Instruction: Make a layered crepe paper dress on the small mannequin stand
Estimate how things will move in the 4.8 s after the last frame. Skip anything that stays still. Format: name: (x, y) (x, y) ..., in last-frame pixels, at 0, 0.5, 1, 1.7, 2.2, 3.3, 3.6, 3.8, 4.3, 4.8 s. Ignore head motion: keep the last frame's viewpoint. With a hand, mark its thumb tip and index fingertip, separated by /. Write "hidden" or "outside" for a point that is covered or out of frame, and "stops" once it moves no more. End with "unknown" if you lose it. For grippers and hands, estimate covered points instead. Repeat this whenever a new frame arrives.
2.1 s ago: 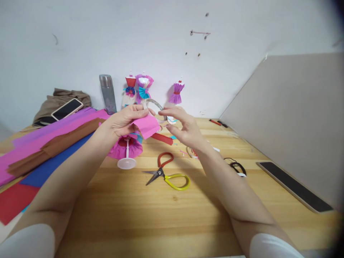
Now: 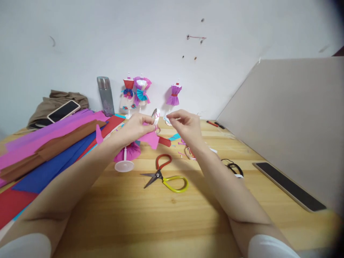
white double-sided tape roll: (155, 118) (161, 123) (161, 124) (171, 123) (168, 124) (165, 126) (170, 126) (172, 125) (173, 114) (170, 107)
small pink crepe paper piece: (150, 139) (149, 145) (148, 144) (143, 140) (155, 140) (148, 143) (151, 140) (147, 145) (148, 140) (150, 137)
left hand: (158, 128)/(155, 132) (161, 134)/(156, 141) (160, 134)/(159, 138) (157, 132)/(153, 134) (162, 128)/(157, 129) (159, 130)/(153, 135) (162, 130)/(159, 121) (165, 133)/(162, 136) (166, 124)/(160, 126) (163, 122)/(158, 121)
right hand: (169, 120)/(164, 119) (165, 122)/(166, 123) (193, 121)/(195, 126) (176, 114)/(181, 128) (171, 118)/(177, 131) (170, 125)/(173, 136) (176, 121)/(176, 133) (179, 115)/(168, 124) (200, 95)/(184, 100) (158, 124)/(157, 131)

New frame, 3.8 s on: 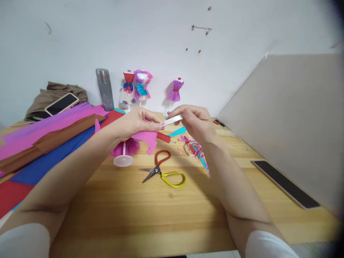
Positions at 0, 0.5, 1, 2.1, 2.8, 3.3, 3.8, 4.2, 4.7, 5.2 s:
white double-sided tape roll: (173, 120) (174, 108) (171, 100) (155, 93) (162, 103) (161, 105) (150, 102) (152, 108) (149, 110) (148, 112)
small pink crepe paper piece: (147, 140) (148, 135) (150, 132) (140, 121) (148, 128) (156, 123) (177, 131) (191, 131) (176, 130) (171, 131)
left hand: (165, 129)/(162, 131) (166, 118)/(160, 121) (163, 116)/(159, 115) (153, 96)/(148, 102) (156, 102)/(152, 104) (163, 105)/(158, 113) (153, 100)/(148, 106) (159, 102)/(151, 109) (153, 107)/(145, 114) (147, 116)/(147, 117)
right hand: (181, 109)/(169, 120) (203, 89)/(186, 94) (158, 118)/(157, 126) (179, 105)/(182, 116) (150, 130)/(147, 128) (165, 128)/(170, 133) (188, 127)/(189, 127) (201, 117)/(197, 118) (171, 127)/(173, 125) (167, 135)/(168, 129)

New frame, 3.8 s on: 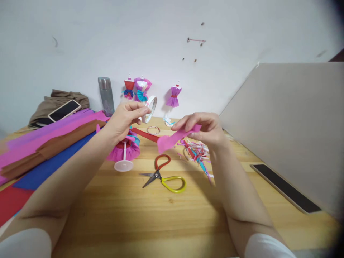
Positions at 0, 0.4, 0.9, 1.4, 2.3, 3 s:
white double-sided tape roll: (150, 109) (152, 115) (149, 117) (149, 118) (156, 132) (158, 134)
small pink crepe paper piece: (175, 137) (188, 137) (175, 136) (170, 136) (174, 145) (171, 146)
left hand: (153, 108)/(148, 113) (158, 110)/(151, 116) (153, 114)/(145, 121) (147, 122)/(147, 123) (153, 135)/(154, 139) (157, 139)/(159, 141)
right hand: (186, 133)/(187, 132) (197, 124)/(194, 124) (170, 132)/(172, 130) (166, 140)/(167, 135) (165, 141)/(167, 145) (162, 143)/(160, 130)

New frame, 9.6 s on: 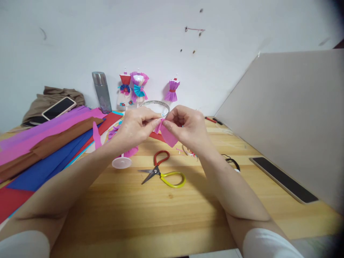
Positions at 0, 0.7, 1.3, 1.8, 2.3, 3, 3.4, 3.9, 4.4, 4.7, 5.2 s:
left hand: (160, 119)/(162, 125) (159, 124)/(160, 130) (155, 120)/(155, 126) (157, 120)/(159, 126) (157, 121)/(159, 126) (159, 123)/(158, 130) (156, 120)/(155, 126) (160, 119)/(158, 124) (161, 120)/(161, 126) (162, 122)/(162, 128) (165, 128)/(162, 129)

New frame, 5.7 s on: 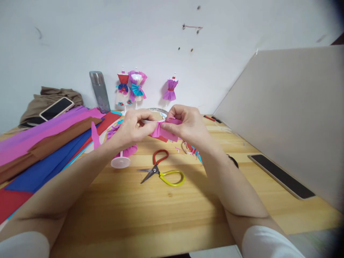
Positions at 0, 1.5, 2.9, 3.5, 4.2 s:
left hand: (155, 123)/(156, 130) (154, 120)/(147, 130) (158, 120)/(153, 131) (156, 124)/(150, 132) (152, 122)/(143, 129)
right hand: (161, 124)/(170, 124) (164, 122)/(167, 126) (162, 122)/(170, 122) (161, 126)/(171, 126) (167, 120)/(171, 122)

